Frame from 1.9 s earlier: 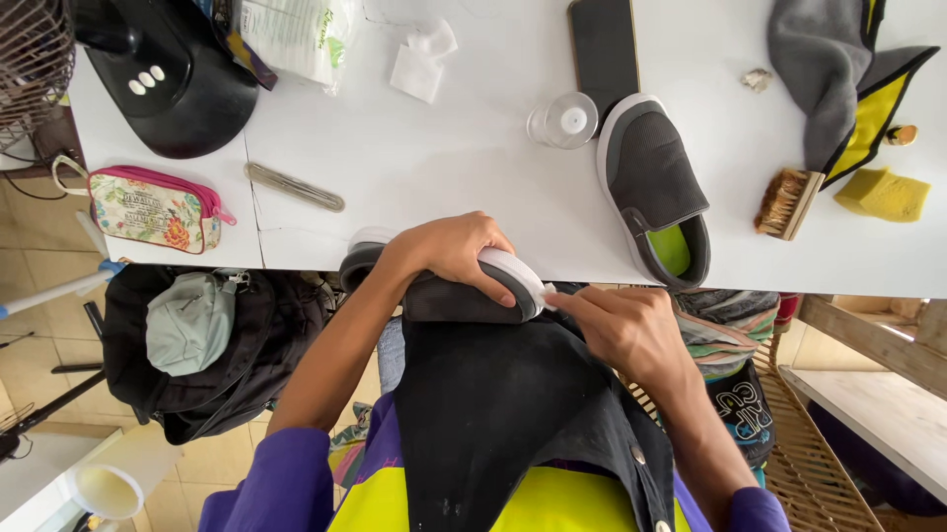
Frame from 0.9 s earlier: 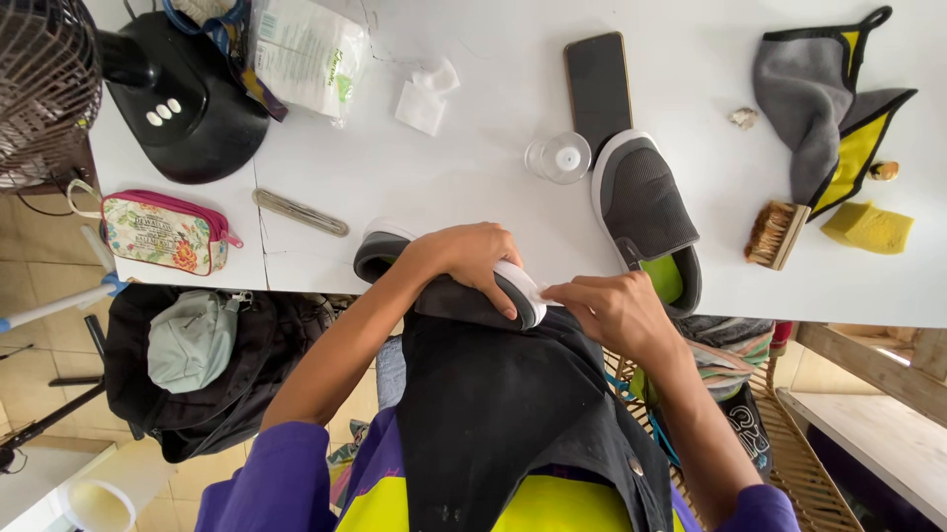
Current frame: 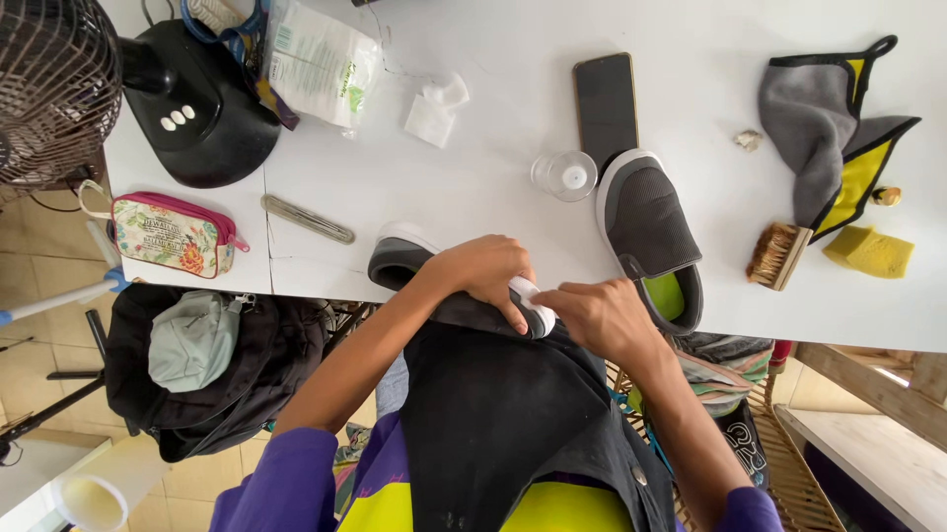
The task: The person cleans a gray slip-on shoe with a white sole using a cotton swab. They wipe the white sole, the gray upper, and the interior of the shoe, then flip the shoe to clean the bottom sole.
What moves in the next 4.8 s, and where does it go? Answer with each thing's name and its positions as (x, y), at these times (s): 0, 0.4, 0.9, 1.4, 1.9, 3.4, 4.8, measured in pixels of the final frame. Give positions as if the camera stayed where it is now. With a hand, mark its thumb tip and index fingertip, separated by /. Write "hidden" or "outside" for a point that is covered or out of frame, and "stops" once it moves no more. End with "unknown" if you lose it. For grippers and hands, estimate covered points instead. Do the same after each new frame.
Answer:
gray slip-on shoe with white sole: (460, 288) (462, 290) (461, 290) (459, 295) (476, 280) (490, 274) (486, 269)
cotton swab with white wad tip: (534, 299) (537, 300) (549, 288) (536, 277) (548, 294) (534, 285) (524, 246)
left hand: (522, 338)/(497, 296) (525, 339)/(498, 295) (530, 333)/(505, 292) (454, 304)/(395, 229) (466, 283)/(436, 208) (479, 277)/(464, 207) (474, 260)/(461, 211)
right hand: (554, 300)/(538, 309) (557, 300)/(546, 308) (539, 284)/(529, 284) (541, 277)/(535, 273) (553, 296)/(546, 291) (550, 295)/(533, 291) (532, 255)/(523, 239)

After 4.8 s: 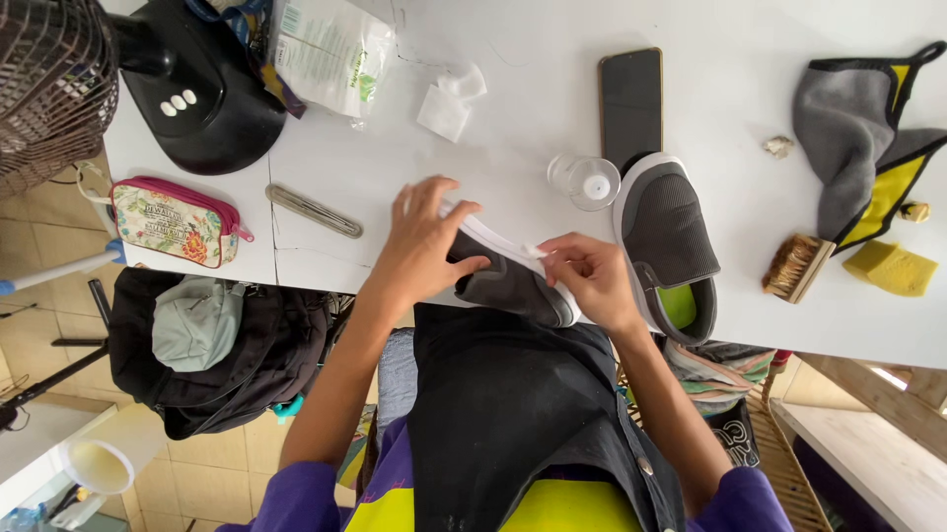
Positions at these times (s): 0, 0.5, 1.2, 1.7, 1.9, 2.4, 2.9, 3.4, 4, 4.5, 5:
gray slip-on shoe with white sole: (497, 272) (485, 279) (485, 279) (485, 279) (485, 279) (485, 279) (484, 281) (470, 280) (446, 306) (452, 327) (462, 336)
cotton swab with white wad tip: (539, 253) (541, 250) (525, 255) (515, 260) (513, 259) (509, 272) (528, 263) (534, 275) (525, 332) (525, 365) (525, 368)
left hand: (486, 265)/(475, 213) (529, 265)/(537, 242) (519, 267)/(517, 246) (506, 269)/(508, 254) (509, 270)/(512, 254) (504, 272)/(504, 259) (484, 277)/(468, 237) (412, 230)/(418, 193) (385, 253)/(437, 253) (386, 287)/(462, 287) (411, 296)/(480, 294)
right hand: (546, 261)/(538, 246) (547, 253)/(540, 246) (533, 254)/(526, 261) (523, 268)/(518, 261) (523, 265)/(515, 262) (502, 289)/(506, 260) (524, 266)/(522, 260) (533, 276)/(526, 268) (524, 332)/(520, 322) (543, 363)/(532, 368) (551, 367)/(527, 372)

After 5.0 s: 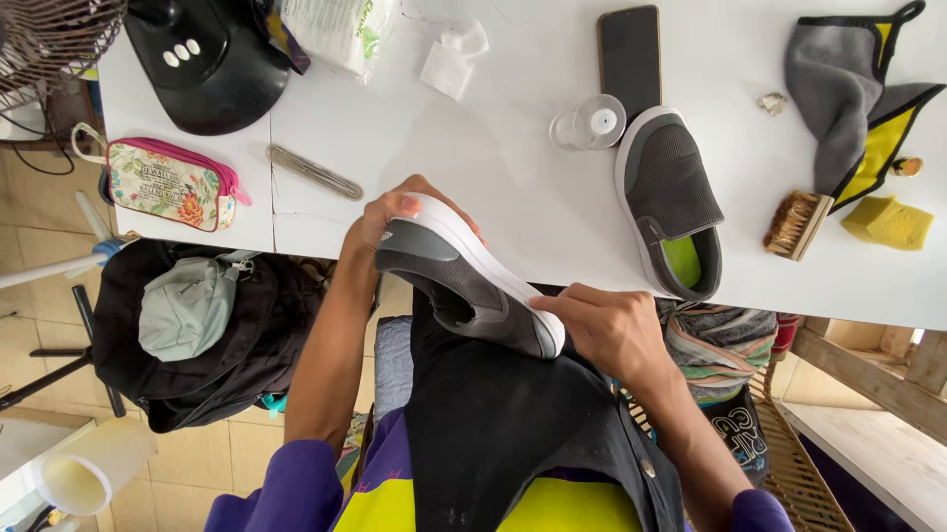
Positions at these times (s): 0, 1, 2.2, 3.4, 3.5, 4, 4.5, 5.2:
cotton swab with white wad tip: (533, 303) (491, 283) (486, 279) (494, 272) (480, 266) (469, 259) (458, 249) (465, 232)
left hand: (416, 218)/(486, 226) (410, 226)/(479, 235) (416, 227)/(480, 236) (410, 220)/(478, 228) (407, 222)/(475, 227) (409, 211)/(483, 242) (443, 200)/(445, 251) (460, 180)/(443, 253)
right hand: (559, 300)/(535, 307) (524, 281)/(489, 290) (514, 275)/(479, 281) (517, 270)/(491, 277) (508, 259)/(476, 270) (494, 252)/(468, 263) (486, 245)/(458, 258) (508, 217)/(467, 238)

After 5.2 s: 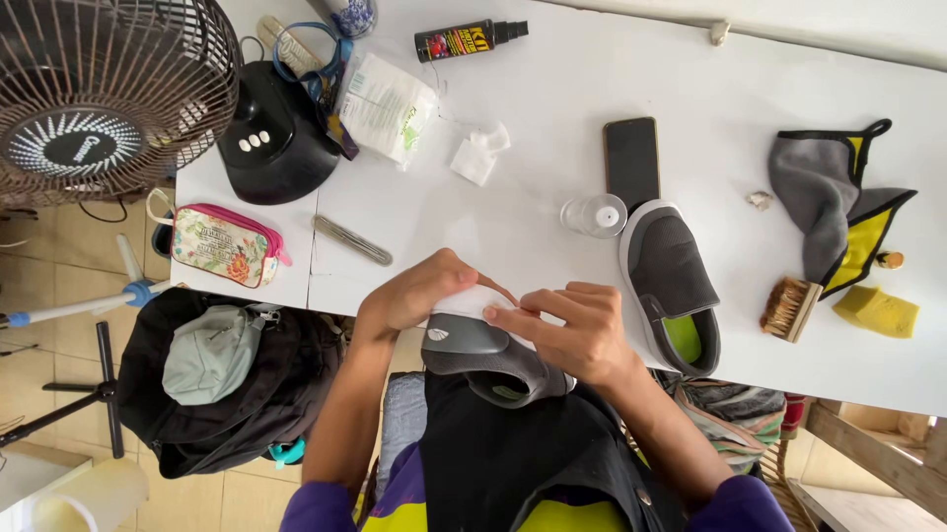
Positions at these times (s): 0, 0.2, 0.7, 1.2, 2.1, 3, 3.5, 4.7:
gray slip-on shoe with white sole: (487, 347) (492, 336) (503, 322) (500, 328) (512, 336) (494, 350) (457, 397) (451, 396)
cotton swab with white wad tip: (491, 313) (506, 306) (510, 291) (510, 291) (516, 301) (552, 254) (548, 340) (516, 348)
left hand: (492, 276)/(473, 332) (497, 260)/(469, 316) (511, 246)/(481, 306) (501, 251)/(472, 307) (498, 258)/(477, 313) (434, 416)/(465, 299) (516, 315)/(518, 328) (513, 318)/(524, 333)
right hand: (528, 303)/(492, 318) (542, 291)/(505, 310) (548, 277)/(511, 295) (539, 278)/(509, 295) (537, 291)/(519, 308) (556, 259)/(554, 247) (559, 342)/(548, 340) (546, 345)/(527, 351)

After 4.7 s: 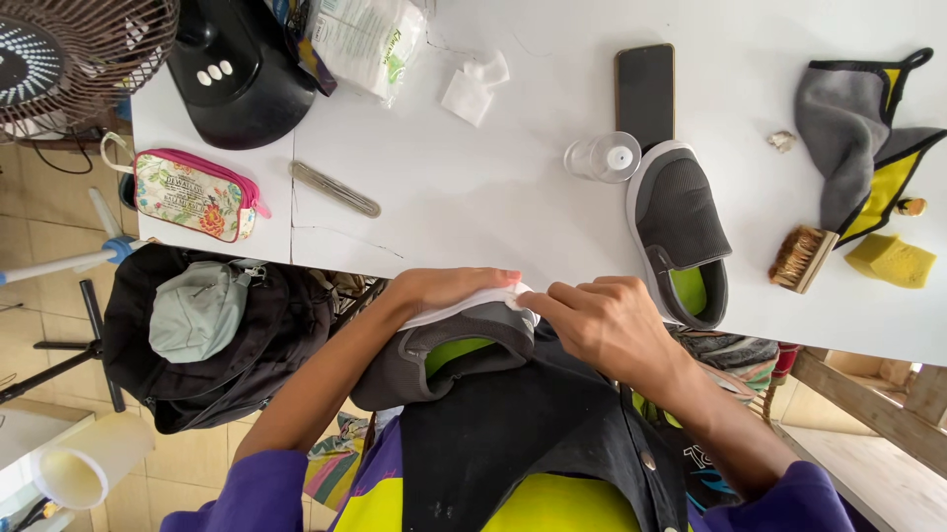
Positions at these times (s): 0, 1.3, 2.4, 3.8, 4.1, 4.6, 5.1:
gray slip-on shoe with white sole: (447, 350) (446, 352) (459, 354) (478, 352) (473, 351) (470, 348) (468, 355)
cotton swab with white wad tip: (516, 300) (537, 313) (544, 337) (573, 288) (569, 276) (558, 267) (552, 258)
left hand: (512, 268)/(522, 284) (500, 274)/(511, 293) (521, 289)/(541, 315) (555, 276)/(575, 269) (544, 283)/(550, 267) (548, 272)/(548, 249) (550, 274)/(553, 258)
right hand: (549, 296)/(529, 304) (569, 314)/(542, 318) (565, 336)/(547, 340) (580, 290)/(573, 283) (575, 284)/(571, 276) (572, 277)/(567, 269) (568, 279)/(559, 271)

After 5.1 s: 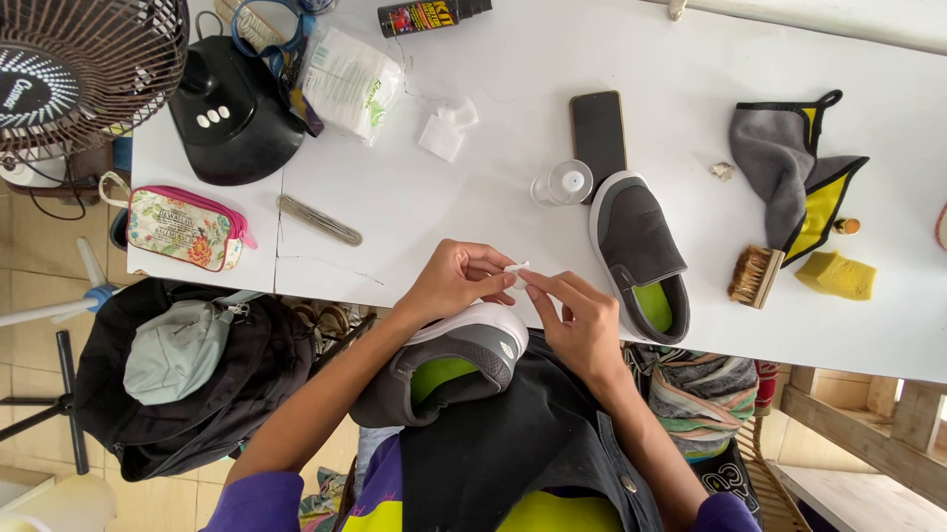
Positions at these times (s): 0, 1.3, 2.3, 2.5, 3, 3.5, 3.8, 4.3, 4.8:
gray slip-on shoe with white sole: (441, 365) (440, 356) (446, 366) (447, 368) (445, 364) (446, 365) (446, 358) (483, 235) (475, 234)
cotton swab with white wad tip: (516, 269) (523, 287) (515, 333) (513, 334) (531, 346) (530, 350) (530, 357) (546, 261) (542, 238)
left hand: (516, 284)/(519, 272) (511, 312)/(525, 282) (521, 370)/(526, 355) (524, 374)/(530, 359) (507, 362)/(526, 355) (499, 360)/(528, 355) (503, 347)/(531, 332) (536, 331)/(537, 323) (441, 315)/(423, 300)
right hand: (531, 287)/(522, 279) (531, 283)/(520, 288) (540, 328)/(520, 338) (537, 328)/(516, 339) (559, 339)/(534, 348) (552, 343)/(530, 351) (547, 346)/(530, 358) (545, 256)/(543, 248) (561, 298)/(554, 287)

